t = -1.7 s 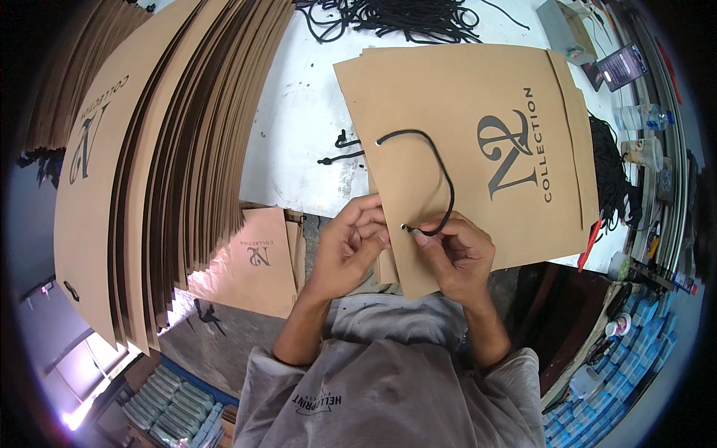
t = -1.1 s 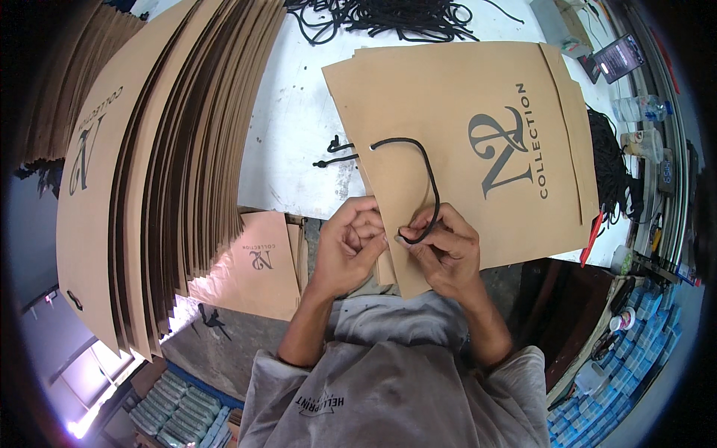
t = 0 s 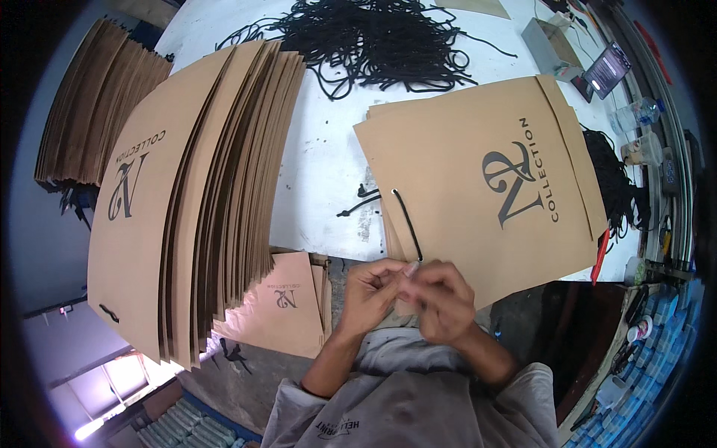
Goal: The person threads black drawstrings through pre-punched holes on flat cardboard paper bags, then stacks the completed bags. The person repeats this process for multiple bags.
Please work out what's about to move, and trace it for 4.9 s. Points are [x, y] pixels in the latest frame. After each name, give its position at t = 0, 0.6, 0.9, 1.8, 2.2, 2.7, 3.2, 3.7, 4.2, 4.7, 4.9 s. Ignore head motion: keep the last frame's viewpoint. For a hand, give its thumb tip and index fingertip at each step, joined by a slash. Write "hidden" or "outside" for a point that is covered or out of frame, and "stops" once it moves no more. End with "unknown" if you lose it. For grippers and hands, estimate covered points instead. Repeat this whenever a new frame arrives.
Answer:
brown paper bag with logo: [477, 196] [475, 194] [472, 195] [487, 198] [281, 130] [158, 220] stops
brown paper bag with logo: hidden hidden hidden hidden [484, 197] [484, 197] [484, 197] [486, 197] [490, 207] [489, 215] [489, 216]
black drawstring: [409, 226] [403, 218] [397, 217] [403, 222] [210, 325] [117, 328] stops
black drawstring: hidden hidden hidden hidden hidden hidden [488, 228] [498, 230] [503, 245] [474, 225] [473, 227]
left hand: [402, 272]/[415, 266] [397, 261]/[399, 253] [402, 257]/[404, 252] [416, 319]/[437, 305] [56, 335]/[50, 300] [81, 292]/[77, 303] [352, 255]/[346, 240] [394, 194]/[379, 184] [396, 210]/[393, 183] [375, 233]/[371, 211] [360, 214]/[392, 195]
right hand: [416, 288]/[406, 277] [415, 256]/[412, 256] [417, 256]/[411, 253] [629, 242]/[632, 238] [609, 199]/[610, 197] [611, 196]/[613, 187] [486, 237]/[491, 221] [428, 197]/[424, 191] [418, 202]/[417, 196] [404, 218]/[403, 206] [405, 224]/[404, 210]

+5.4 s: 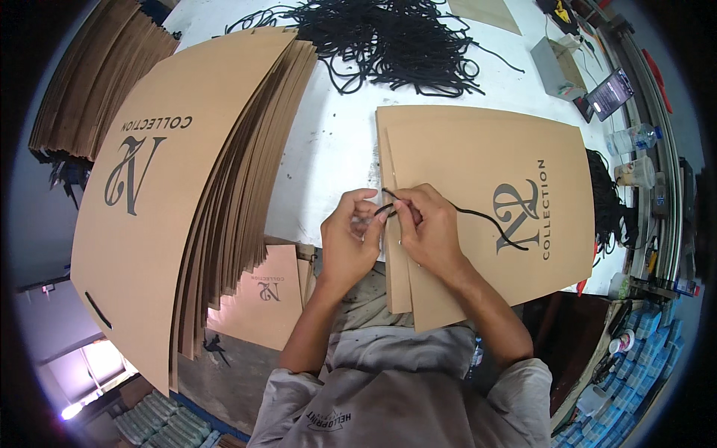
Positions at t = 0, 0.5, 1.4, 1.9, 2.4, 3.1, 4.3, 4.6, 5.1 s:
brown paper bag with logo: [488, 218] [491, 217] [487, 214] [486, 219] [481, 217] [486, 215] [489, 212] [497, 213] [550, 197]
black drawstring: [459, 209] [472, 213] [437, 195] [449, 198] [446, 202] [421, 224] [416, 212] [415, 218] [390, 198]
left hand: [379, 213]/[375, 195] [405, 216]/[408, 198] [380, 257]/[369, 234] [397, 254]/[403, 235] [396, 266]/[396, 241] [400, 272]/[405, 256] [369, 287]/[366, 286] [398, 326]/[376, 272] [314, 210]/[313, 180]
right hand: [399, 208]/[398, 199] [411, 196]/[403, 201] [513, 241]/[517, 233] [429, 265]/[432, 260] [425, 262]/[433, 256] [401, 295]/[399, 285] [397, 266]/[398, 261] [439, 266]/[449, 237] [589, 252]/[588, 261]

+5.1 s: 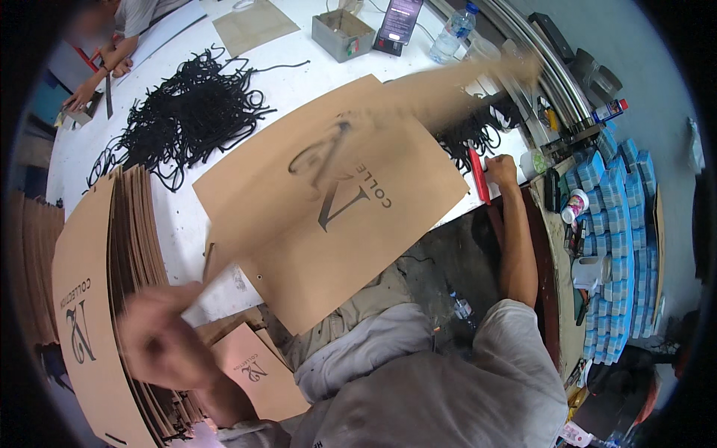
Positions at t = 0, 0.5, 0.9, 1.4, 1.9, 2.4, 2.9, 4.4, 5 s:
brown paper bag with logo: [347, 157] [304, 204] [320, 205] [313, 214] [325, 222] [322, 226] [316, 228] [317, 219] [314, 205]
black drawstring: [208, 260] [216, 275] [220, 282] [278, 323] [289, 326] stops
black drawstring: hidden hidden hidden [466, 147] [353, 225] [311, 235] [314, 234] [282, 224] [265, 228]
red utility knife: [478, 176] [481, 169] [505, 148] [504, 153] [503, 159] stops
left hand: [146, 304]/[140, 286] [171, 230]/[184, 223] [186, 223]/[189, 218] [240, 275]/[228, 271] [263, 280]/[241, 261] [253, 282]/[239, 262] [243, 284]/[235, 273] [244, 281]/[243, 273] [228, 315]/[211, 307]
right hand: [483, 157]/[490, 164] [477, 166]/[485, 172] [501, 149]/[511, 148] [482, 124]/[480, 119] [300, 247]/[285, 240] [261, 261]/[256, 254] [261, 258]/[259, 251] [253, 271]/[250, 276] [316, 244]/[315, 215]

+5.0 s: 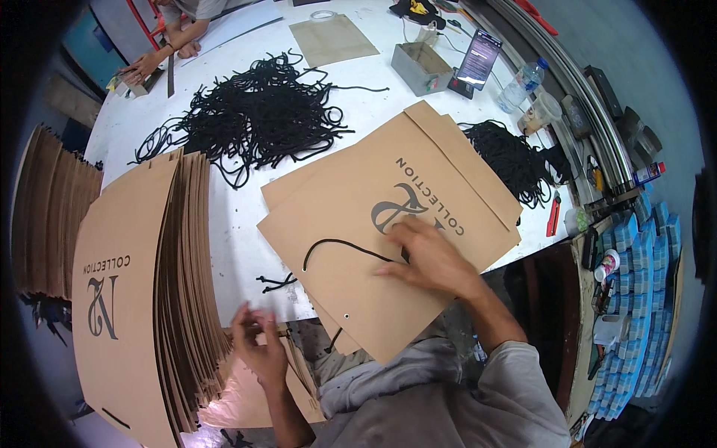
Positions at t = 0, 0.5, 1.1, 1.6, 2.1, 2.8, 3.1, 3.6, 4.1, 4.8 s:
black drawstring: [334, 241] [331, 219] [333, 212] [332, 217] [320, 255] [316, 251] [312, 249] [311, 253] [302, 272] [317, 272]
left hand: [271, 316]/[255, 304] [311, 287]/[301, 269] [315, 271]/[308, 255] [328, 293]/[310, 252] [281, 311]/[266, 295] [308, 296]/[302, 299] [307, 292]/[302, 291] [310, 302]/[312, 299] [307, 335]/[309, 335] [275, 261]/[265, 238]
right hand: [382, 267]/[385, 239] [364, 281]/[358, 275] [347, 272]/[349, 269] [342, 283]/[341, 278] [341, 284]/[333, 267] [325, 289]/[317, 279] [323, 291]/[318, 287] [323, 292]/[318, 287] [330, 330]/[321, 322] [390, 251]/[395, 216]

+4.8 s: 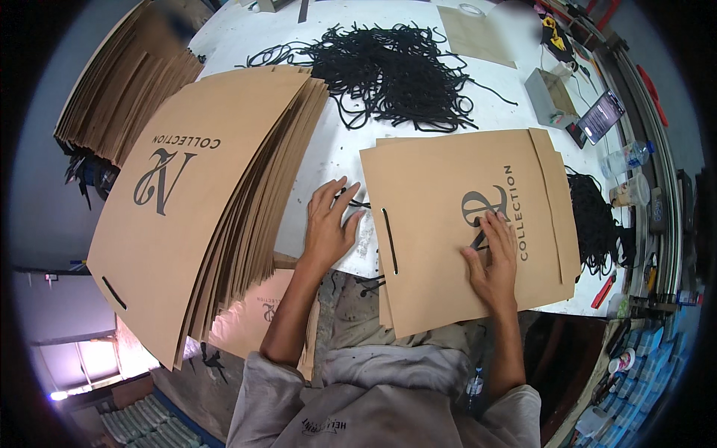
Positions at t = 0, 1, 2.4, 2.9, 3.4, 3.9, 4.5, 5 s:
brown paper bag with logo: [468, 230] [247, 112] [159, 206] stops
brown paper bag with logo: hidden [478, 229] [478, 229] [478, 229] [485, 238] [489, 240] [490, 247] [487, 247]
black drawstring: [390, 241] [146, 287] [100, 290] stops
black drawstring: hidden hidden [526, 198] [493, 239] [487, 234] [485, 233] [478, 240] [473, 251]
left hand: [355, 212]/[357, 188] [150, 304]/[162, 308] [362, 283]/[356, 289] [393, 222]/[383, 208] [402, 231]/[388, 202] [397, 212]/[398, 196] [399, 228]/[401, 207] [364, 224]/[370, 218]
right hand: [465, 251]/[483, 222] [578, 201]/[577, 201] [517, 196]/[515, 197] [431, 220]/[434, 216] [418, 209]/[415, 206] [417, 204]/[417, 202] [412, 217]/[412, 213] [411, 226]/[410, 222]

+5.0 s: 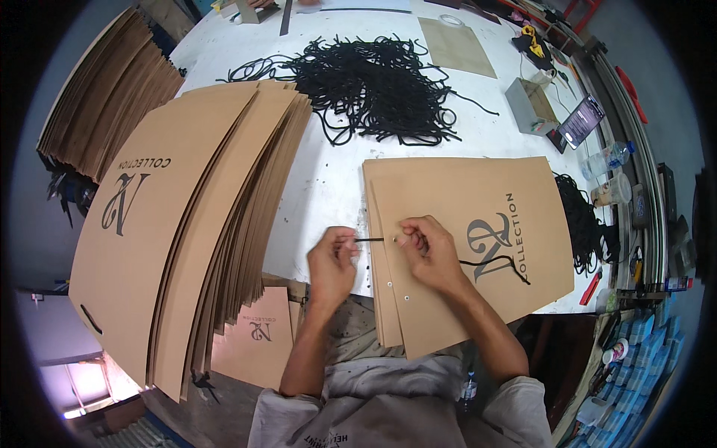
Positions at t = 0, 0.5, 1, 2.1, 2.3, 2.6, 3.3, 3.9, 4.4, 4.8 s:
brown paper bag with logo: [473, 255] [475, 252] [470, 235] [471, 253] [473, 240] [471, 238] [473, 236] [479, 236] [482, 235] [477, 241]
black drawstring: [462, 262] [444, 237] [398, 242] [421, 234] [427, 206] [430, 200] [426, 208] [414, 231] [409, 227] [407, 228]
left hand: [352, 241]/[358, 235] [386, 234]/[392, 227] [383, 240]/[380, 230] [406, 292]/[389, 270] [397, 265]/[390, 248] [382, 252]/[393, 243] [392, 273]/[393, 239] [386, 270]/[402, 261] [384, 271]/[378, 265] [397, 269]/[399, 258]
right hand: [400, 241]/[398, 237] [393, 275]/[389, 274] [401, 239]/[397, 239] [463, 286]/[469, 283] [442, 275]/[437, 266] [416, 263]/[420, 260] [411, 270]/[411, 264] [404, 285]/[403, 276] [396, 263]/[395, 254] [406, 261]/[401, 263]

